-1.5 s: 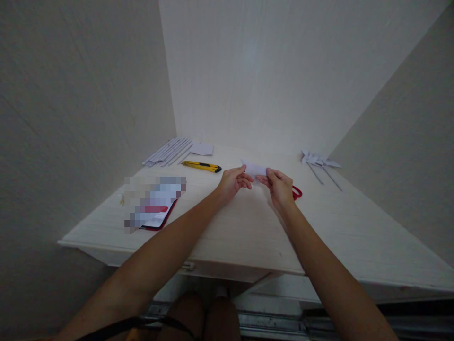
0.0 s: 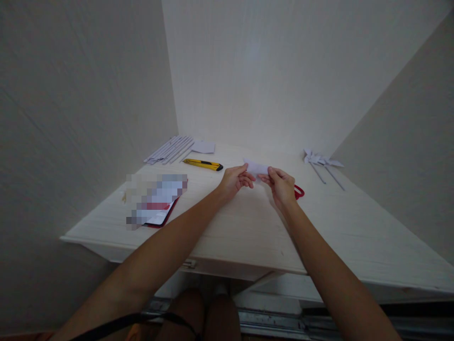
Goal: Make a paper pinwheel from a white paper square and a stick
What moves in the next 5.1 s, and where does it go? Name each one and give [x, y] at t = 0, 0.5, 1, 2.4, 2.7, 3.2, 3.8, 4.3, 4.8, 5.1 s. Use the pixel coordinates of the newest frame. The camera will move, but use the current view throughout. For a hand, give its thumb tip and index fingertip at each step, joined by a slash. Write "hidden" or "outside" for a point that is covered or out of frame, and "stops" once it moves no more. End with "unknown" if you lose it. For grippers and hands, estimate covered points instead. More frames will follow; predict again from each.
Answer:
white paper square: [258, 169] [257, 168] [256, 168] [247, 180] [243, 183] [240, 189] [259, 191] [268, 187] [279, 184] [265, 187]
left hand: [248, 164]/[249, 174] [248, 164]/[250, 175] [247, 162]/[250, 173] [248, 169]/[247, 173] [244, 163]/[243, 164] [229, 158]/[231, 159] [259, 183]/[255, 193] [266, 187]/[259, 194] [247, 171]/[249, 176] [260, 184]/[263, 178]
right hand: [267, 166]/[267, 169] [267, 166]/[267, 169] [268, 166]/[267, 169] [256, 177]/[255, 182] [252, 181]/[249, 186] [249, 185]/[249, 191] [264, 172]/[260, 176] [275, 169]/[273, 173] [290, 171]/[287, 172] [272, 171]/[271, 174]

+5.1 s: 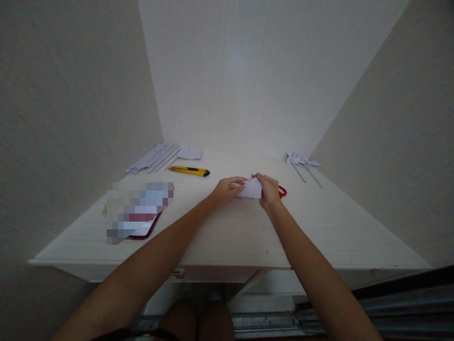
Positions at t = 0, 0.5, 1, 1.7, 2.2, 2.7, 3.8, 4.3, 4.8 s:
white paper square: [250, 189] [249, 189] [246, 183] [243, 180] [245, 175] [244, 176] [241, 180] [241, 184] [242, 184]
left hand: [245, 187]/[247, 181] [240, 185]/[244, 186] [237, 181]/[240, 181] [245, 191]/[244, 174] [243, 183]/[241, 173] [240, 177]/[241, 174] [238, 180]/[235, 182] [236, 178]/[236, 175] [235, 178]/[238, 177]
right hand: [255, 174]/[254, 177] [257, 174]/[255, 178] [268, 171]/[263, 175] [250, 176]/[249, 182] [252, 174]/[248, 179] [250, 175]/[248, 180] [247, 179]/[247, 184] [250, 180]/[246, 176] [252, 181]/[247, 178]

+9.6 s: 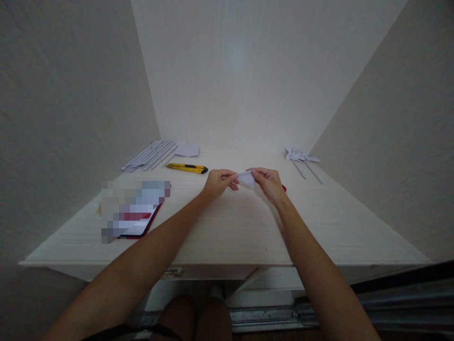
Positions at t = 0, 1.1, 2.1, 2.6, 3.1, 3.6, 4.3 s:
left hand: [241, 176]/[239, 178] [243, 176]/[241, 179] [232, 179]/[237, 176] [234, 182]/[239, 178] [235, 181]/[239, 176] [237, 183]/[241, 179] [236, 178]/[238, 177]

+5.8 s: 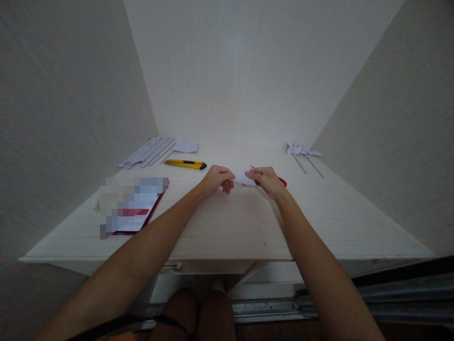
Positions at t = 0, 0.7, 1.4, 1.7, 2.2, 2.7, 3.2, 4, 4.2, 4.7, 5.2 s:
white paper square: [243, 178] [239, 185] [236, 182] [236, 175] [232, 186] [232, 188] [235, 192] [240, 187] [240, 187] [239, 188] [245, 193]
left hand: [237, 177]/[234, 182] [239, 180]/[233, 188] [235, 177]/[228, 183] [231, 171]/[224, 177] [239, 176]/[237, 180] [235, 178]/[237, 185] [236, 190]/[238, 191] [237, 189]/[245, 187] [235, 190]/[242, 187] [235, 186]/[238, 181] [242, 197]/[240, 202]
right hand: [245, 174]/[245, 177] [237, 181]/[238, 186] [241, 187]/[245, 192] [246, 175]/[259, 186] [237, 177]/[241, 189] [238, 181]/[243, 193] [242, 187]/[250, 191] [250, 186]/[241, 180] [249, 186]/[241, 181] [244, 185]/[241, 180] [253, 201]/[245, 198]

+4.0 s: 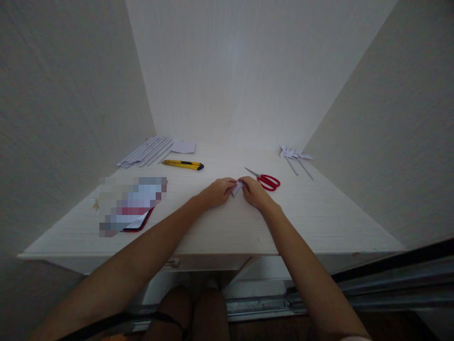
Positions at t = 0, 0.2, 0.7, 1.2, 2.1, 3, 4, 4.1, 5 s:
left hand: [233, 189]/[241, 187] [231, 190]/[238, 187] [231, 186]/[234, 182] [237, 197]/[236, 201] [229, 194]/[235, 190] [228, 193]/[236, 189] [235, 197]/[238, 191] [235, 197]/[238, 191] [234, 191]/[241, 187]
right hand: [245, 187]/[237, 181] [244, 187]/[237, 182] [239, 186]/[237, 181] [248, 201]/[240, 198] [248, 202]/[240, 192] [248, 203]/[236, 193] [247, 212]/[233, 200] [248, 214]/[234, 201] [233, 213]/[232, 197]

